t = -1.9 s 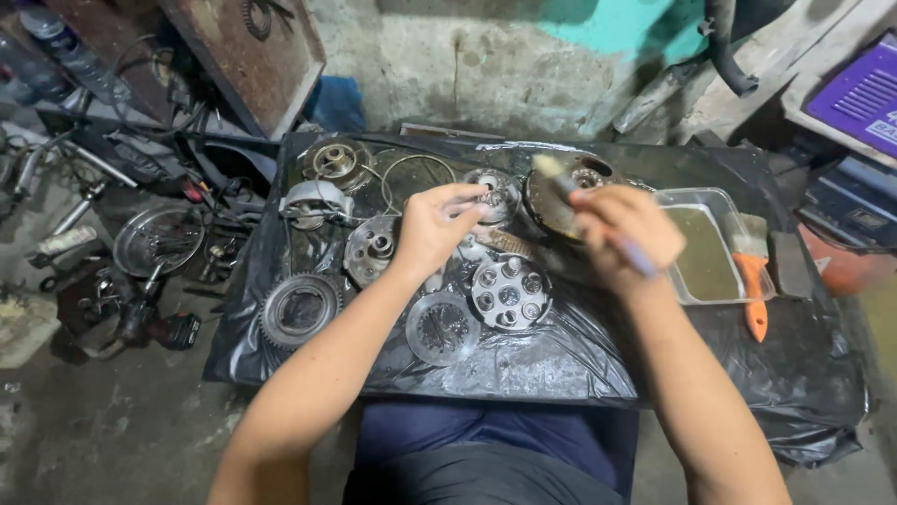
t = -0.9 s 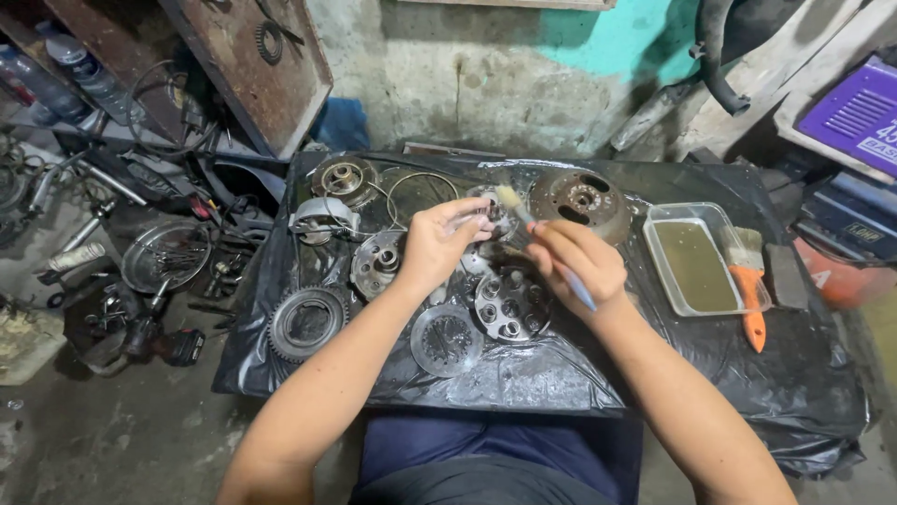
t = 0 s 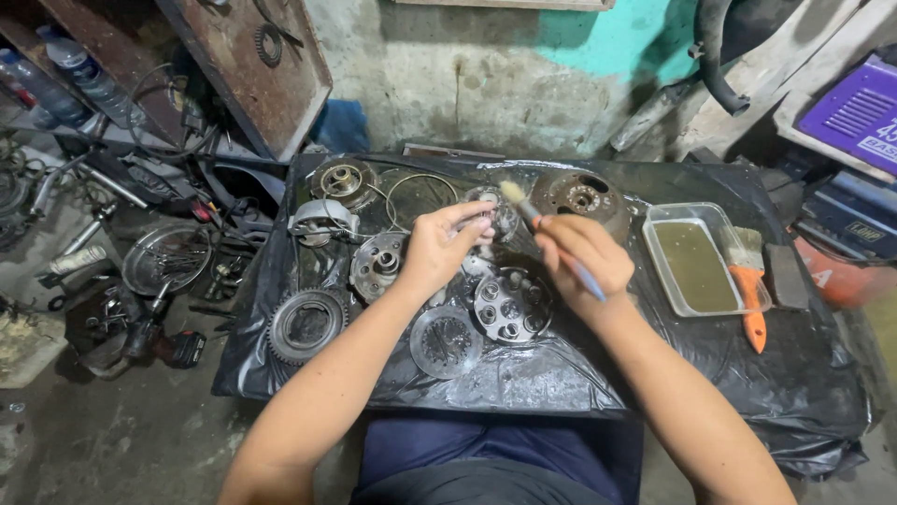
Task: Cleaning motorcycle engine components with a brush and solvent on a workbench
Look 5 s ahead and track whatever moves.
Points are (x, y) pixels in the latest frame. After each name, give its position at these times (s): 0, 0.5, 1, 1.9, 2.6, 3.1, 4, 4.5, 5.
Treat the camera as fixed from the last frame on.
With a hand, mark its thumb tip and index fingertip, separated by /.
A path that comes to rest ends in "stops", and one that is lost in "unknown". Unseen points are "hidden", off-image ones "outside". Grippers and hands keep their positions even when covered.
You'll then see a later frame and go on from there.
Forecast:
small paintbrush with orange handle and blue tip: (549, 237) (561, 232) (618, 214) (617, 223) (619, 222) (624, 222) (644, 219) (676, 217) (753, 204)
left hand: (485, 222)/(492, 202) (488, 227)/(499, 209) (549, 309)/(567, 310) (537, 324)/(543, 320) (540, 328)/(544, 321) (538, 324)/(541, 313) (506, 338)/(518, 329) (496, 329)/(515, 327) (519, 287)/(532, 272)
right hand: (542, 239)/(541, 230) (551, 232)/(551, 224) (611, 203)/(608, 204) (613, 208)/(608, 209) (616, 208)/(611, 211) (622, 209)/(615, 211) (648, 205)/(638, 207) (693, 200)/(670, 206) (767, 171)/(763, 204)

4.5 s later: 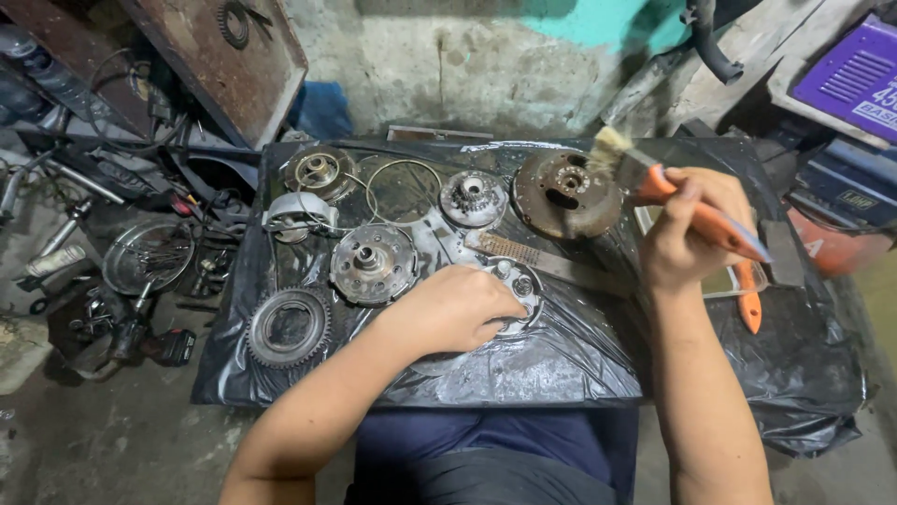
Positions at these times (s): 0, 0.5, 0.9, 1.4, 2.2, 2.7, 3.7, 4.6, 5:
small paintbrush with orange handle and blue tip: (676, 198) (753, 179) (753, 170) (538, 235) (527, 245) (541, 228) (531, 232) (523, 242) (537, 229)
small metal clutch spring: hidden (500, 268) (469, 201) (470, 193) (460, 202) (465, 196) (462, 193) (457, 193) (462, 187)
left hand: (489, 321)/(509, 318) (512, 278)/(525, 262) (475, 212)/(478, 195) (465, 203)/(467, 181) (473, 212)/(470, 190) (473, 207)/(466, 183) (466, 202)/(463, 179) stops
right hand: (694, 180)/(669, 186) (768, 143)/(763, 178) (766, 145)/(764, 159) (522, 232)/(525, 214) (516, 246)/(516, 228) (532, 228)/(525, 215) (516, 230)/(514, 216) (512, 242)/(507, 226) (524, 229)/(523, 210)

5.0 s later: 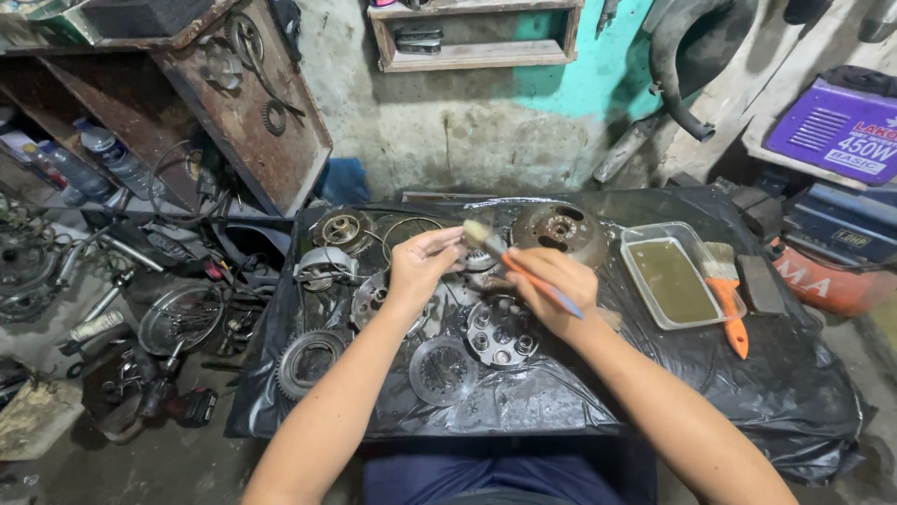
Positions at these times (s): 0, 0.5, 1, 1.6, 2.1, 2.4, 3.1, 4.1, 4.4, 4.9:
small paintbrush with orange handle and blue tip: (521, 269) (524, 268) (523, 259) (520, 274) (514, 286) (517, 274) (514, 280) (571, 242) (684, 224) (697, 228)
left hand: (461, 249)/(460, 228) (459, 242)/(458, 222) (470, 260)/(454, 215) (466, 262)/(459, 216) (464, 253)/(456, 212) (468, 260)/(449, 208) (443, 237)/(445, 204) (459, 248)/(451, 211) (455, 243)/(455, 215) (466, 252)/(464, 223)
right hand: (511, 270)/(509, 254) (513, 271)/(510, 255) (513, 262)/(510, 246) (508, 275)/(505, 257) (504, 293)/(501, 271) (509, 280)/(506, 261) (502, 283)/(500, 264) (559, 238)/(556, 226) (688, 189)/(694, 222) (688, 215)/(695, 235)

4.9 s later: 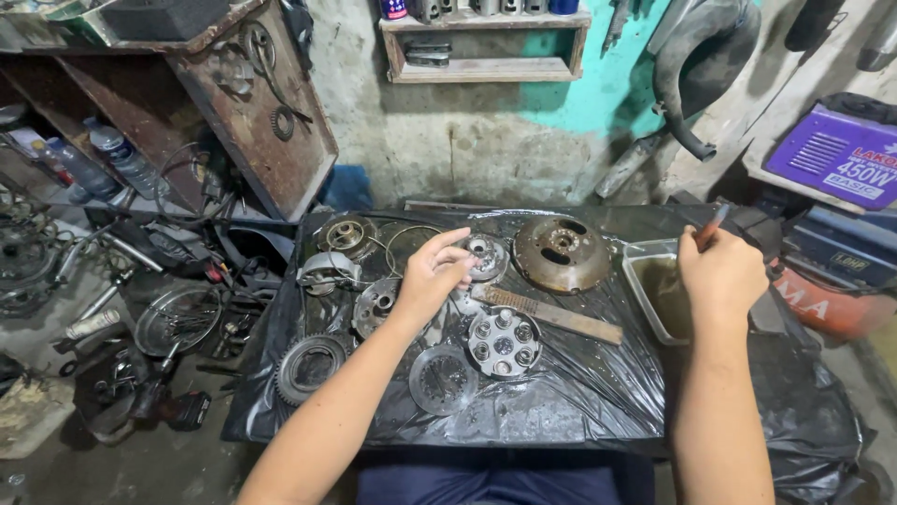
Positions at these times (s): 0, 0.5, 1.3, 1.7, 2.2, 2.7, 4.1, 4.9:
small paintbrush with orange handle and blue tip: (698, 244) (624, 242) (524, 289) (534, 274) (529, 273) (540, 273) (608, 240) (635, 238)
left hand: (470, 261)/(469, 232) (474, 271)/(473, 233) (469, 266)/(465, 228) (467, 265)/(467, 230) (468, 263)/(465, 230) (467, 261)/(463, 231) (508, 365)/(542, 337) (500, 358)/(501, 344)
right hand: (689, 231)/(696, 251) (612, 228)/(615, 222) (519, 296)/(513, 276) (525, 277)/(522, 260) (519, 281)/(517, 262) (527, 276)/(528, 260) (607, 234)/(602, 224) (640, 224)/(630, 217)

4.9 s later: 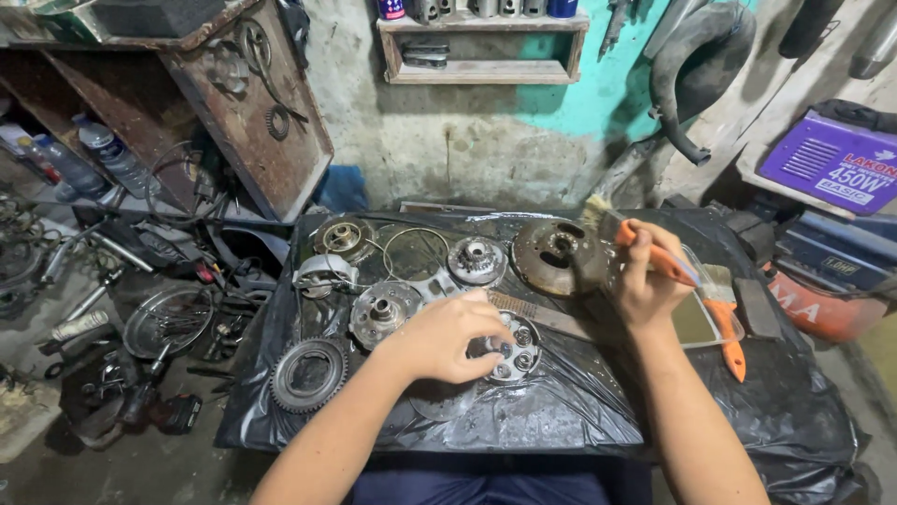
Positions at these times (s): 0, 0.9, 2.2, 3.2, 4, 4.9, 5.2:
small paintbrush with orange handle and blue tip: (638, 243) (737, 239) (739, 243) (743, 244) (755, 247) (718, 252) (718, 251)
small metal clutch spring: hidden hidden hidden hidden (482, 343) (492, 330) (482, 296)
left hand: (502, 363)/(503, 348) (500, 364)/(513, 360) (496, 359)/(516, 358) (501, 371)/(514, 365) (492, 363)/(502, 336) (488, 333)/(503, 324) (488, 300)/(495, 287)
right hand: (642, 228)/(632, 221) (767, 224)/(734, 228) (772, 226)/(736, 230) (777, 227)/(739, 234) (785, 229)/(746, 236) (716, 229)/(718, 251) (719, 225)/(722, 247)

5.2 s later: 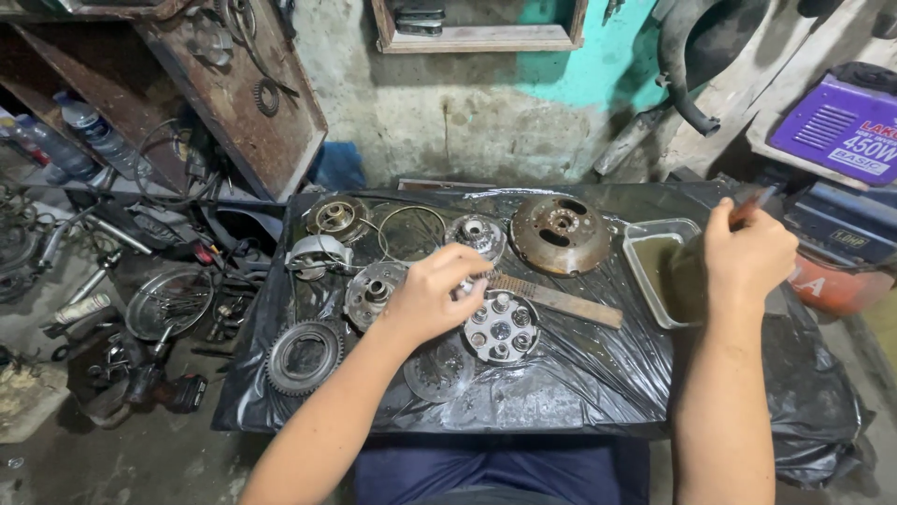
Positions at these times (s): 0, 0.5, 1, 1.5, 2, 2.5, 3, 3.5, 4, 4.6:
small paintbrush with orange handle and blue tip: (726, 227) (608, 225) (528, 259) (542, 248) (542, 250) (540, 250) (536, 250) (538, 246) (530, 258) (540, 247)
small metal clutch spring: (479, 278) (468, 241) (466, 243) (465, 240) stops
left hand: (485, 282)/(492, 269) (472, 255)/(476, 235) (475, 250)/(472, 234) (470, 247)/(468, 230) (464, 243)/(463, 236) (471, 245)/(465, 236) (472, 247)/(467, 238) (468, 243)/(465, 235) stops
right hand: (728, 200)/(730, 223) (594, 222)/(593, 209) (517, 262)/(512, 249) (533, 252)/(529, 239) (540, 250)/(533, 238) (535, 253)/(529, 239) (525, 252)/(524, 239) (525, 250)/(524, 240) (515, 261)/(514, 250) (527, 248)/(525, 238)

